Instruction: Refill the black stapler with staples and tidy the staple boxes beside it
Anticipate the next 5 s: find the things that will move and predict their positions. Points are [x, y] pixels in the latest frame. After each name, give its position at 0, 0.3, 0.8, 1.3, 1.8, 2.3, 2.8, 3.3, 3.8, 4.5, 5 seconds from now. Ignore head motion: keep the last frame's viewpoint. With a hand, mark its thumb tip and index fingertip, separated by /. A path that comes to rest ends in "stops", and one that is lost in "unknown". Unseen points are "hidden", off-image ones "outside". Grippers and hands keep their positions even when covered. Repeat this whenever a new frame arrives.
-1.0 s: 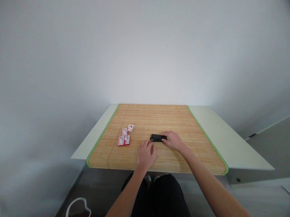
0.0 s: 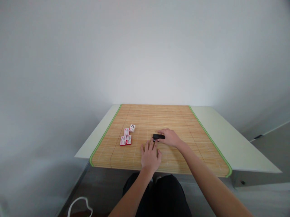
black stapler: [159, 138] [160, 139] [165, 139] [167, 139] stops
red and white staple box: [129, 140] [129, 140] [129, 140] [129, 140] [129, 140] [129, 140] [153, 149] [158, 149] [161, 150] [161, 150] [163, 151]
left hand: [159, 151]/[159, 141] [158, 151]/[159, 140] [158, 151]/[159, 141] [158, 151]/[158, 140] [157, 150]/[156, 139] [131, 145]/[128, 140] [149, 155]/[153, 148] [155, 153]/[154, 147] [159, 154]/[158, 147] [157, 155]/[155, 148] [153, 154]/[152, 148]
right hand: [159, 140]/[158, 134] [155, 137]/[155, 135] [178, 133]/[175, 130] [184, 140]/[182, 136] [183, 146]/[186, 137] [184, 146]/[186, 138] [185, 146]/[186, 138] [179, 152]/[177, 151] [168, 154]/[167, 151] [168, 154]/[166, 148] [171, 154]/[169, 149]

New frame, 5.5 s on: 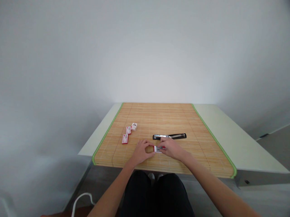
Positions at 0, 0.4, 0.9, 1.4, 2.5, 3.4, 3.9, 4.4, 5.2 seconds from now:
red and white staple box: [159, 149] [157, 149] [157, 149] [159, 149] [164, 150] stops
left hand: [155, 153]/[155, 146] [155, 153]/[155, 147] [155, 153]/[155, 147] [155, 153]/[155, 147] [158, 153]/[157, 147] [159, 153]/[158, 147] [161, 153]/[159, 147] [163, 154]/[161, 147] [157, 142]/[157, 137]
right hand: [161, 150]/[158, 150] [160, 151]/[158, 150] [160, 148]/[159, 148] [163, 148]/[162, 147] [173, 153]/[171, 148] [171, 154]/[169, 148] [171, 153]/[168, 147] [171, 153]/[168, 147] [164, 147]/[162, 146]

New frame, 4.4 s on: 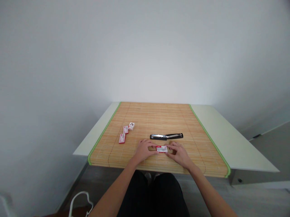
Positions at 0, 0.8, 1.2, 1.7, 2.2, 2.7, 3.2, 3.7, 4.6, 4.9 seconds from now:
red and white staple box: [162, 149] [161, 149] [161, 149] [161, 149] [161, 149] [161, 149] [161, 149] [161, 149] [161, 149] [153, 141]
strip of staples: hidden [159, 145] [159, 140] [158, 140] [158, 140] [157, 140] hidden hidden hidden hidden
left hand: [159, 153]/[158, 147] [154, 142]/[155, 137] [156, 144]/[156, 139] [155, 144]/[156, 139] [156, 144]/[156, 139] [156, 144]/[156, 139] [156, 144]/[156, 139] [156, 144]/[156, 138] [162, 153]/[163, 140] [157, 145]/[156, 138]
right hand: [167, 153]/[165, 147] [161, 147]/[159, 146] [161, 140]/[160, 139] [160, 140]/[159, 140] [160, 141]/[159, 141] [161, 143]/[161, 143] [186, 144]/[185, 135] [160, 140]/[158, 135] [170, 140]/[171, 136] [171, 140]/[171, 136]

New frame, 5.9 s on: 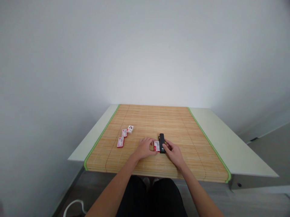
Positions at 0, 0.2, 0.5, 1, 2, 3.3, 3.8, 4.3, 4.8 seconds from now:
red and white staple box: [121, 142] [121, 142] [121, 142] [121, 142] [121, 142] [136, 146] [158, 146] stops
left hand: [158, 153]/[157, 143] [160, 154]/[159, 143] [160, 154]/[160, 143] [161, 154]/[160, 143] [161, 155]/[159, 144] [141, 151]/[137, 141] [162, 156]/[158, 142] [162, 156]/[159, 142] [127, 135]/[122, 128]

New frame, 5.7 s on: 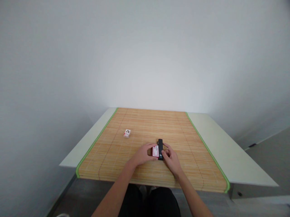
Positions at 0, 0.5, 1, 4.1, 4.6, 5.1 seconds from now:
black stapler: [160, 149] [161, 149] [161, 149] [193, 150] stops
red and white staple box: [155, 151] [155, 151] [155, 151] hidden [188, 152] [188, 152]
small white printed box: [127, 133] [129, 133] [146, 137] hidden [182, 142] [183, 142]
left hand: [158, 160]/[159, 145] [129, 128]/[128, 125] [147, 135]/[146, 131] unknown
right hand: [163, 151]/[163, 144] [165, 149]/[166, 142] [164, 150]/[164, 142] [191, 161]/[190, 151] [191, 161]/[190, 151] [191, 161]/[194, 148]

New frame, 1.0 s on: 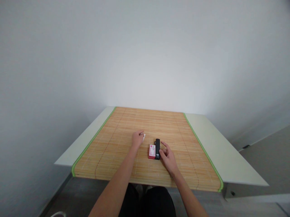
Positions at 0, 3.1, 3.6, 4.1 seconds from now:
black stapler: [158, 149] [189, 151] stops
red and white staple box: [152, 151] hidden [184, 152] [184, 152]
small white printed box: [144, 137] hidden [179, 143] [180, 143]
right hand: [161, 150]/[161, 143] [187, 161]/[186, 152] [187, 161]/[186, 151] [187, 161]/[190, 148]

